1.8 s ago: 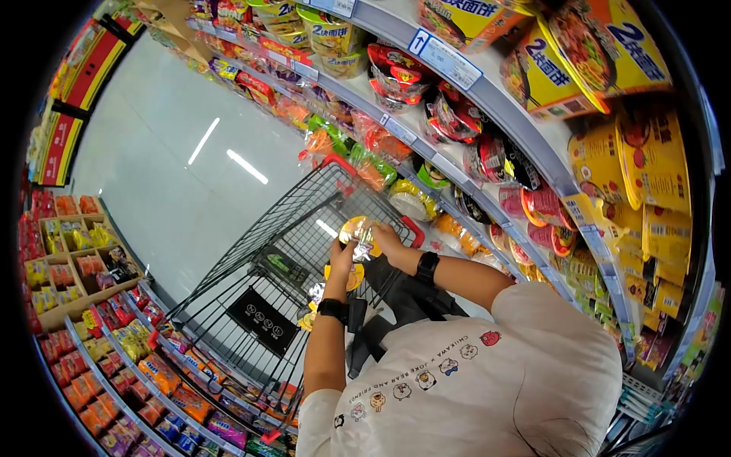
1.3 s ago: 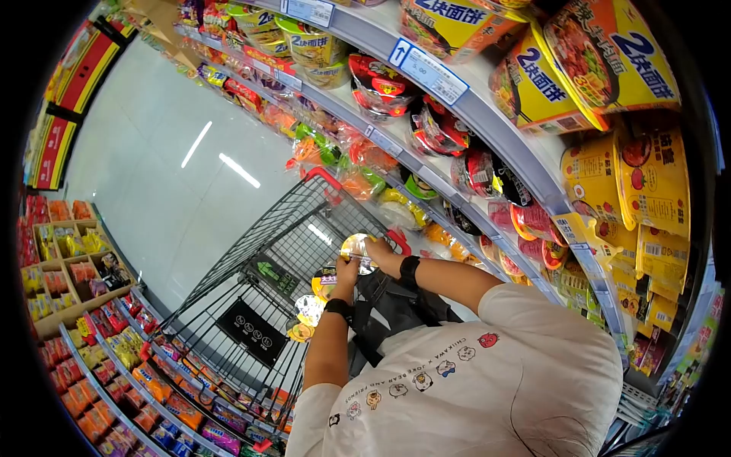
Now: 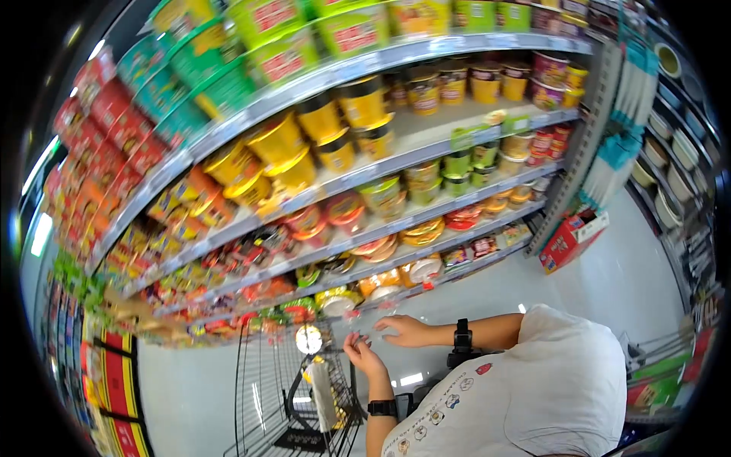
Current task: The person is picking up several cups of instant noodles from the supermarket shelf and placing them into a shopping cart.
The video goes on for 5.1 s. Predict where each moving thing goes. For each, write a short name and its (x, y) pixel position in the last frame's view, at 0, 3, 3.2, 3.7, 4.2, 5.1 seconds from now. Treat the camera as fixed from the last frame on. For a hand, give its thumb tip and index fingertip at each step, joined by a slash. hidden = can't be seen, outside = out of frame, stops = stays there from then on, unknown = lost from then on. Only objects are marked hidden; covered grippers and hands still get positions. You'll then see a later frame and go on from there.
left hand: (360, 341)/(351, 333) (551, 283)/(562, 263) (549, 261)/(548, 245) (589, 151)/(588, 151) (572, 132)/(570, 121) (557, 78)/(540, 62)
right hand: (386, 339)/(377, 327) (633, 148)/(618, 124) (647, 149)/(633, 121) unknown

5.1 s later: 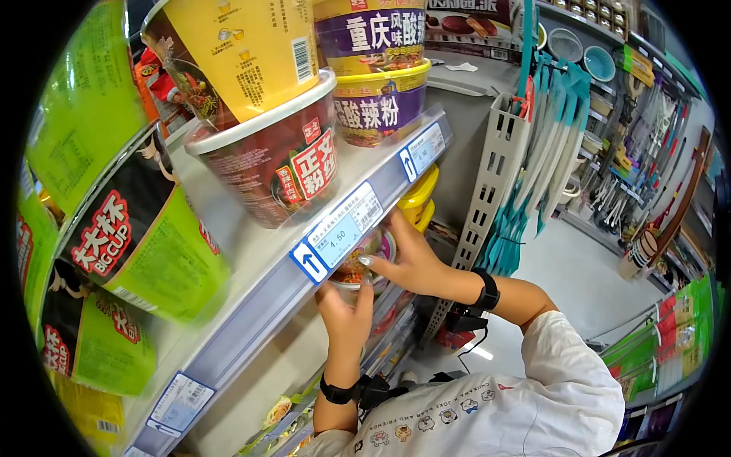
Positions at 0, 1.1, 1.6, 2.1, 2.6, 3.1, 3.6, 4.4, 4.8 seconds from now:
pink noodle cup with white rim: (361, 258) (370, 453) outside hidden hidden hidden hidden outside outside
left hand: (366, 280)/(317, 250) outside unknown
right hand: (372, 257)/(378, 199) (408, 411)/(370, 408) outside unknown

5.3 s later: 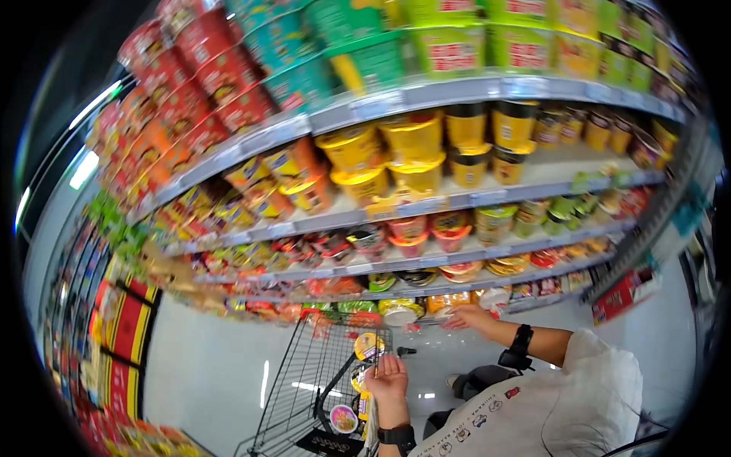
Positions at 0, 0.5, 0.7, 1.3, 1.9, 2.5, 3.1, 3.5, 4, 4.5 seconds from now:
pink noodle cup with white rim: (646, 149) (646, 149) (646, 149) (646, 149) (646, 149) (646, 149) (647, 153) (650, 174) (619, 247) (531, 401)
left hand: (370, 367)/(381, 356) (443, 401)/(455, 392) (495, 380)/(504, 374) (636, 309)/(637, 316) (637, 201)/(644, 205) (644, 150)/(643, 147) (661, 148)/(641, 135) (666, 163)/(643, 150) (646, 281)/(615, 272) (577, 417)/(551, 430)
right hand: (455, 312)/(447, 313) (521, 364)/(509, 359) (563, 355)/(551, 349) (661, 316)/(656, 312) (651, 232)/(648, 228) (658, 163)/(665, 153) (652, 174)/(655, 158) (662, 199)/(644, 177) (645, 265)/(629, 230) (548, 371)/(526, 378)

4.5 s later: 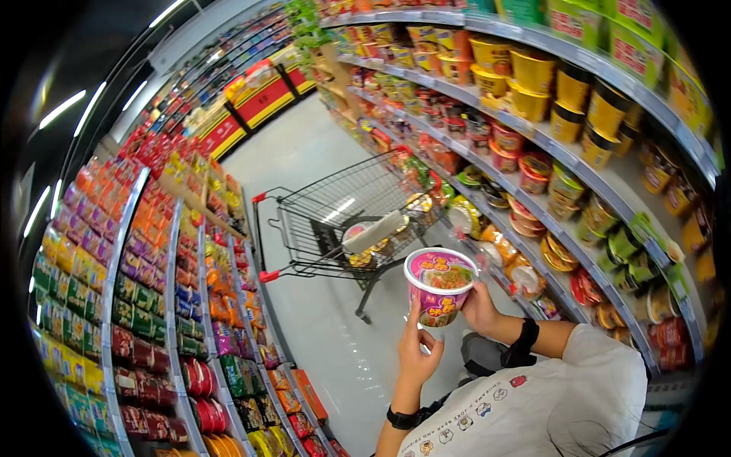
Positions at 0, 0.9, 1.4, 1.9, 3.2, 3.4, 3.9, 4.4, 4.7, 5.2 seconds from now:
pink noodle cup with white rim: (439, 286) (372, 182) (355, 182) (365, 202) (374, 218) (374, 218) (374, 218) hidden hidden hidden
left hand: (437, 339)/(415, 302) (355, 206)/(341, 189) (337, 189)/(335, 187) (352, 197)/(355, 202) (338, 207)/(350, 213) (350, 197)/(363, 201) (443, 213)/(451, 223) (560, 306)/(556, 317) (598, 334)/(589, 347) (688, 279)/(693, 301)
right hand: (471, 280)/(456, 268) (385, 170)/(384, 165) (356, 172)/(359, 170) (368, 190)/(373, 194) (369, 181)/(372, 182) (381, 180)/(383, 179) (481, 245)/(485, 239) (574, 362)/(576, 353) (586, 398)/(585, 389) (675, 352)/(679, 351)

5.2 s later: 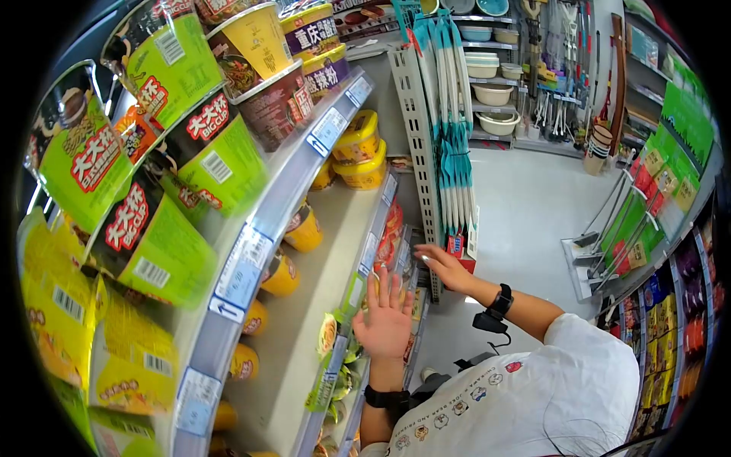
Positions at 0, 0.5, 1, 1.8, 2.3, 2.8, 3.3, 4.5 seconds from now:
square yellow noodle tub: (356, 137) (356, 137) (361, 137) (354, 148) (351, 157) (354, 157) (384, 161) outside
left hand: (358, 308)/(373, 273) (327, 264)/(332, 232) (325, 219)/(323, 199) (322, 226)/(316, 210) (344, 202)/(326, 192) (365, 174)/(331, 174) (413, 208)/(381, 190) outside
right hand: (426, 260)/(418, 248) (385, 171)/(389, 151) (385, 142)/(382, 132) (381, 142)/(376, 140) (378, 140)/(367, 138) (374, 144)/(364, 139) (431, 167)/(404, 162) outside

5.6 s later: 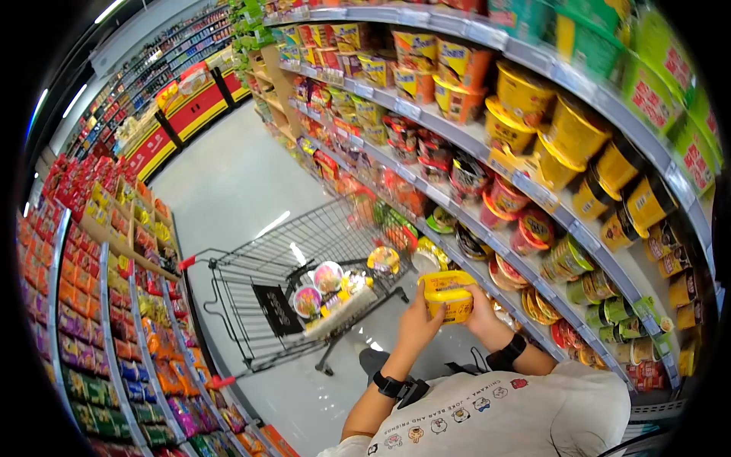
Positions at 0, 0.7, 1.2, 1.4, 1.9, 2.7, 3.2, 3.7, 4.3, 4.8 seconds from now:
square yellow noodle tub: (448, 297) (336, 258) (342, 240) (342, 242) (345, 250) (347, 254) (347, 254) hidden hidden hidden
left hand: (443, 306)/(420, 282) (319, 255)/(307, 242) (327, 243)/(316, 242) (336, 244)/(329, 250) (342, 253)/(340, 260) (292, 272)/(302, 273) (362, 339)/(378, 334) (583, 410)/(578, 412) (673, 379)/(681, 365) unknown
right hand: (465, 284)/(450, 282) (351, 244)/(346, 247) (352, 233)/(351, 233) (350, 235)/(352, 231) (355, 240)/(357, 237) (339, 236)/(340, 237) (430, 344)/(424, 327) (599, 436)/(606, 425) (653, 408)/(661, 402) unknown

